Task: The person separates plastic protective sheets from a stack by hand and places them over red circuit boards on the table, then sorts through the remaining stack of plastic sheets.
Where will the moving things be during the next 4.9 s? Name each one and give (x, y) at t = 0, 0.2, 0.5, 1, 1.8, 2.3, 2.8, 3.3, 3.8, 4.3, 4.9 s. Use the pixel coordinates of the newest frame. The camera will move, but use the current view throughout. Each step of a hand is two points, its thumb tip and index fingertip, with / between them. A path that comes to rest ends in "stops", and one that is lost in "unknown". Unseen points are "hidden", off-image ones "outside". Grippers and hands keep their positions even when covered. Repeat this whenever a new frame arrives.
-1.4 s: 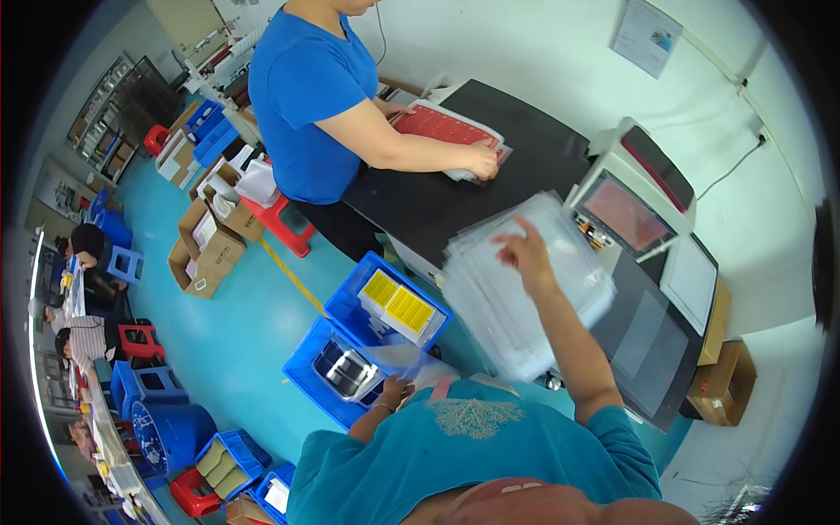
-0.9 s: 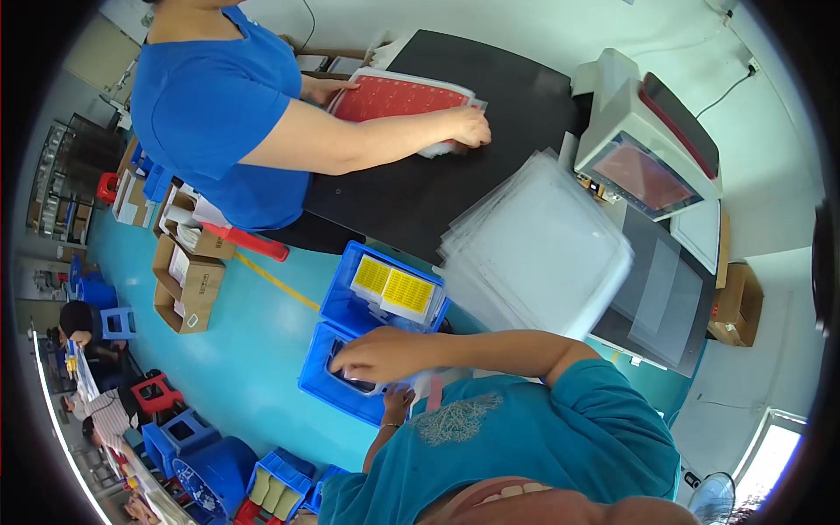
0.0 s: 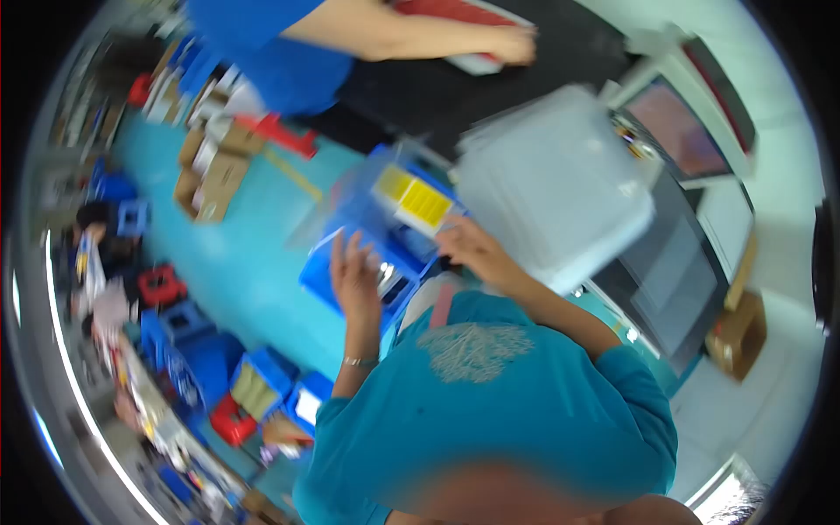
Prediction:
clear plastic sheet: (374, 203) (392, 193) (491, 211) (537, 235) (541, 242) (562, 216) (576, 206) (570, 202) (561, 198) (552, 210) (565, 213)
left hand: (358, 251)/(344, 233) (403, 261)/(384, 236) (453, 273)/(441, 242) (430, 280)/(431, 256) (464, 289)/(461, 268) (475, 218)/(474, 195) (501, 145)/(504, 130) (502, 134)/(506, 121) (486, 132)/(488, 114) (475, 187)/(473, 171) (520, 204)/(510, 183)
right hand: (446, 244)/(440, 223) (465, 247)/(459, 214) (518, 261)/(509, 231) (600, 248)/(591, 220) (608, 258)/(604, 241) (603, 285)/(604, 271) (597, 274)/(596, 265) (597, 267)/(596, 260) (595, 263)/(591, 260) (596, 258)/(588, 253) (592, 258)/(585, 253)

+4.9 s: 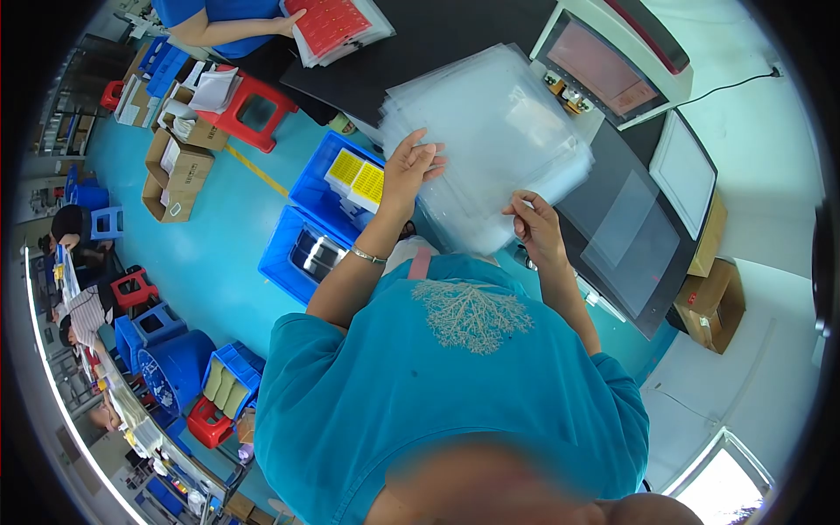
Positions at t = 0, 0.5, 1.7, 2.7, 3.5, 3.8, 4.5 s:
clear plastic sheet: (483, 155) (483, 152) (467, 129) (474, 156) (479, 145) (483, 147) (484, 152)
left hand: (432, 147)/(427, 133) (436, 158)/(427, 138) (410, 163)/(395, 137) (409, 158)/(398, 143) (414, 146)/(391, 121) (415, 144)/(392, 120) (423, 149)/(399, 129)
right hand: (520, 199)/(513, 196) (532, 215)/(547, 194) (567, 184)/(558, 169) (536, 193)/(541, 177) (546, 163)/(546, 153) (548, 165)/(548, 154) (560, 174)/(562, 162)

